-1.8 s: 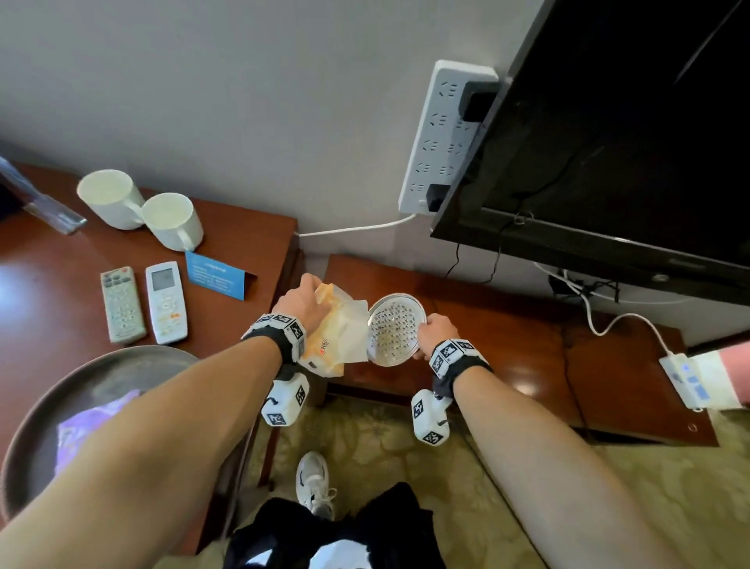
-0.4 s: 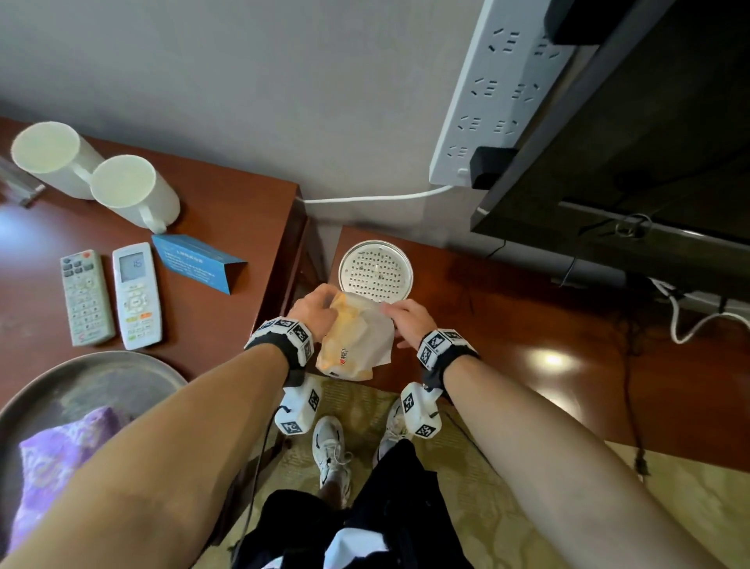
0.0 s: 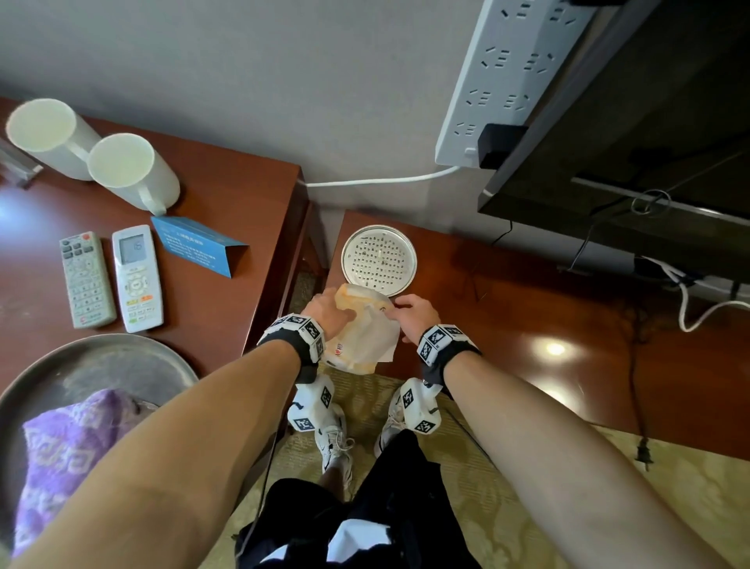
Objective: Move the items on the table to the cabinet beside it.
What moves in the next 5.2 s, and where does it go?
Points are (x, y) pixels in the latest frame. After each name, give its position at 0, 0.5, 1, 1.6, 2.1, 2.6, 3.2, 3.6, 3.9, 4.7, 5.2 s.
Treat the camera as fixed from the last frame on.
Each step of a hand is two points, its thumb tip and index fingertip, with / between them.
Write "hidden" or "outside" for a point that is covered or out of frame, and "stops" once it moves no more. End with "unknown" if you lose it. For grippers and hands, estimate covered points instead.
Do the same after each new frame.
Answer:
gray TV remote: (87, 279) (87, 279) (87, 279) (87, 279) (77, 265) (83, 263) (84, 247) (209, 255) (330, 271) (368, 295) (349, 280)
blue folded card: (196, 244) (196, 244) (196, 244) (196, 244) (186, 263) (194, 257) (213, 261) (317, 261) (414, 291) (443, 300) (430, 276)
left hand: (351, 312)/(339, 293) (340, 293)/(329, 264) (258, 290)/(241, 259) (116, 315)/(80, 286) (97, 294)/(71, 275) (105, 294)/(67, 278) (118, 286)/(61, 267) (236, 298)/(184, 268) (352, 314)/(309, 282) (378, 335)/(342, 304) (358, 316)/(327, 287)
right hand: (386, 309)/(393, 300) (390, 285)/(398, 272) (326, 259)/(334, 238) (229, 258)/(233, 233) (183, 253)/(191, 239) (188, 249)/(197, 234) (211, 251)/(221, 244) (330, 258)/(335, 248) (436, 289)/(435, 277) (450, 306)/(465, 292) (434, 281)/(451, 274)

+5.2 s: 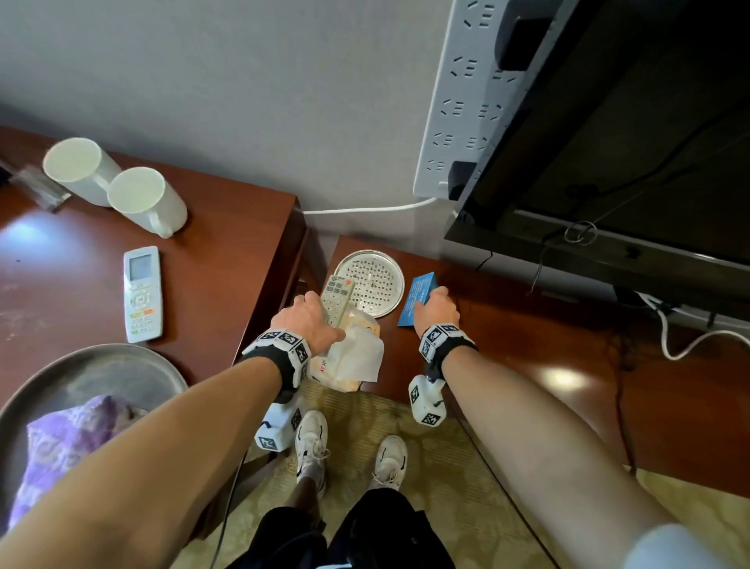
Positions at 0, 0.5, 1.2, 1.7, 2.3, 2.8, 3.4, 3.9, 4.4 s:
gray TV remote: (335, 299) (361, 303) (407, 359) (395, 360) (398, 371) stops
left hand: (342, 333)/(315, 306) (364, 337)/(341, 306) (398, 363)/(392, 327) (366, 361)/(373, 318) (354, 330)/(356, 289) (251, 285)/(245, 243) (115, 305)/(88, 269) (136, 285)/(108, 265) (163, 288)/(127, 275)
right hand: (419, 303)/(436, 297) (418, 299)/(429, 299) (418, 344)/(417, 344) (403, 344)/(402, 348) (407, 331)/(414, 333) (334, 264)/(342, 247) (167, 247)/(190, 224) (152, 225)/(176, 225) (168, 212)/(186, 233)

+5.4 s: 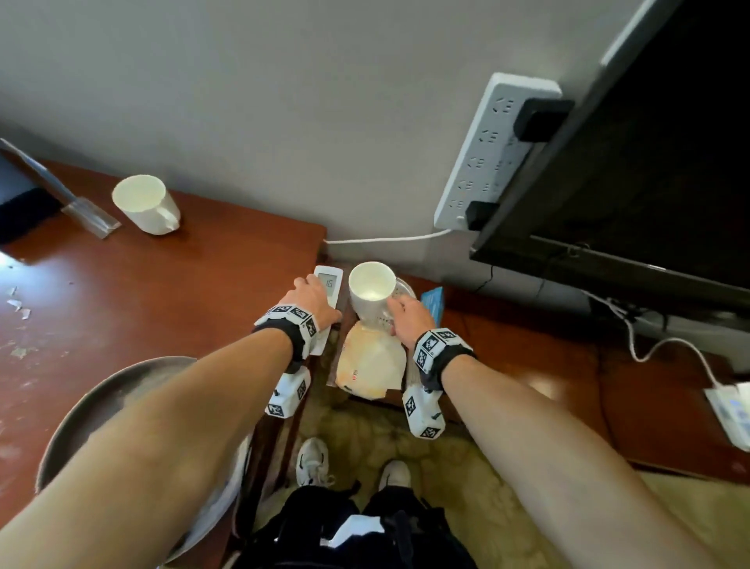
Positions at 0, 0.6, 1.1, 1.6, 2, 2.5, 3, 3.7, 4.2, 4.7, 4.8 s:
white air conditioner remote: (323, 305) (406, 331) (407, 342) (423, 341) (412, 342) (436, 353) (450, 376) (446, 374) (449, 381) stops
white mug: (373, 292) (462, 327) (469, 339) (474, 324) stops
left hand: (341, 316)/(312, 285) (417, 352)/(393, 308) (425, 359)/(396, 323) (437, 357)/(410, 323) (427, 353)/(398, 318) (448, 370)/(426, 337) (462, 388)/(444, 348) (424, 370)/(417, 348) (425, 360)/(418, 340) (363, 314)/(351, 285) (337, 303)/(325, 275)
right hand: (390, 299)/(387, 315) (478, 341)/(470, 352) (481, 352)/(474, 361) (483, 338)/(477, 345) (489, 333)/(483, 337) (480, 347)/(478, 361) (462, 366)/(454, 365) (453, 359)/(450, 365) (461, 364)/(460, 368) (400, 324)/(399, 318) (381, 310)/(380, 304)

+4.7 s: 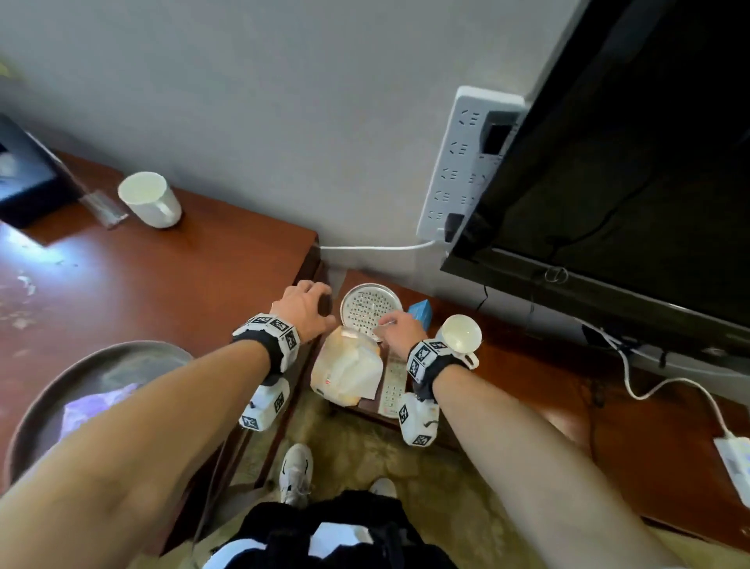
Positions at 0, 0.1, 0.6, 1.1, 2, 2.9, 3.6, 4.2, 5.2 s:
white mug: (150, 199) (150, 199) (150, 199) (150, 199) (156, 217) (273, 309) (419, 369) (469, 396) (457, 406)
left hand: (334, 317)/(327, 288) (309, 304)/(302, 276) (176, 275)/(161, 252) (109, 254)/(90, 238) (108, 264)/(86, 250) (277, 331)/(256, 281) (420, 397)/(406, 339) (446, 407)/(436, 359) (394, 366)/(384, 333)
right hand: (373, 331)/(373, 326) (355, 315)/(355, 310) (239, 263)/(247, 252) (171, 233)/(184, 222) (166, 219)/(165, 233) (298, 315)/(296, 327) (440, 385)/(435, 394) (483, 416)/(477, 427) (436, 364)/(439, 351)

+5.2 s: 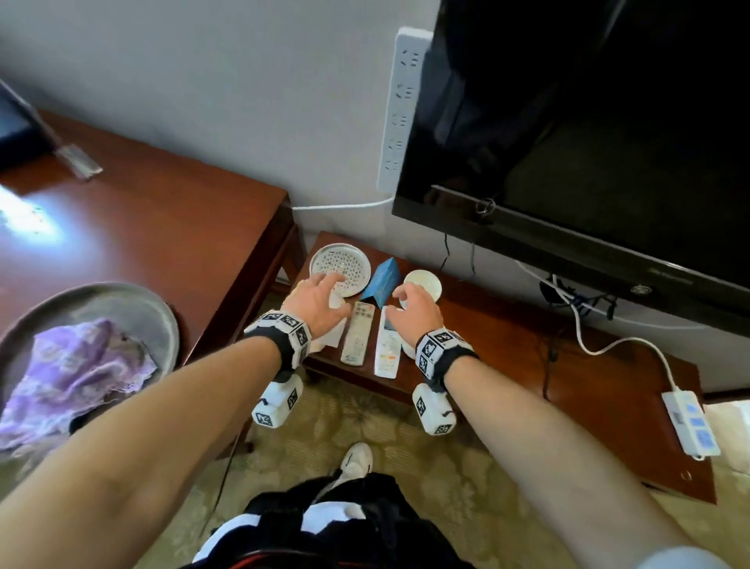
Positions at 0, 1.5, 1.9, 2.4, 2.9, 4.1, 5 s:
acrylic sign stand with blue leaflet: (56, 141) (56, 141) (56, 141) (56, 141) (56, 141) (9, 147) outside
left hand: (348, 305)/(341, 276) outside outside outside outside outside outside
right hand: (389, 305)/(393, 295) outside outside outside outside outside outside

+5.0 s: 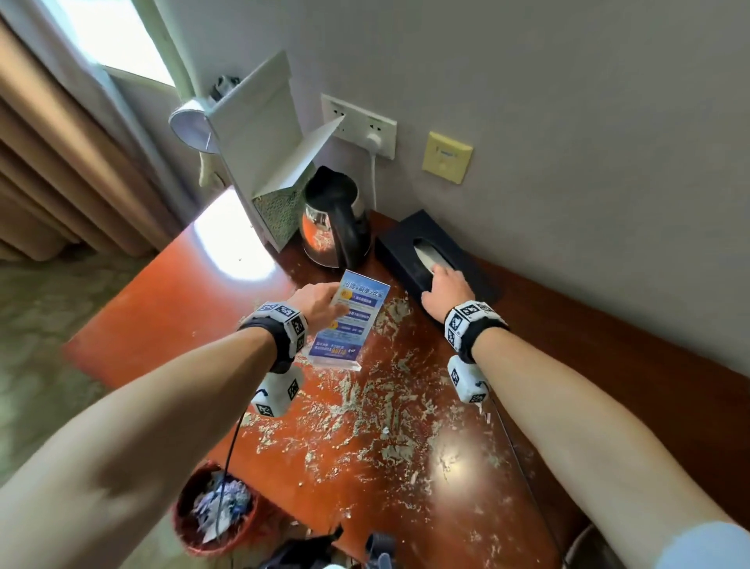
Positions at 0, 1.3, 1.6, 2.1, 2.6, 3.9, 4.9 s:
acrylic sign stand with blue leaflet: (349, 320) (439, 334) (484, 383) (666, 528) outside outside outside
dark navy tissue box: (435, 263) (558, 363) (601, 436) outside outside outside outside
left hand: (348, 307)/(345, 305) (448, 334)/(450, 323) (496, 395)/(497, 388) outside outside outside outside
right hand: (429, 290)/(435, 268) (531, 386)/(557, 393) (571, 469)/(599, 493) outside outside outside outside

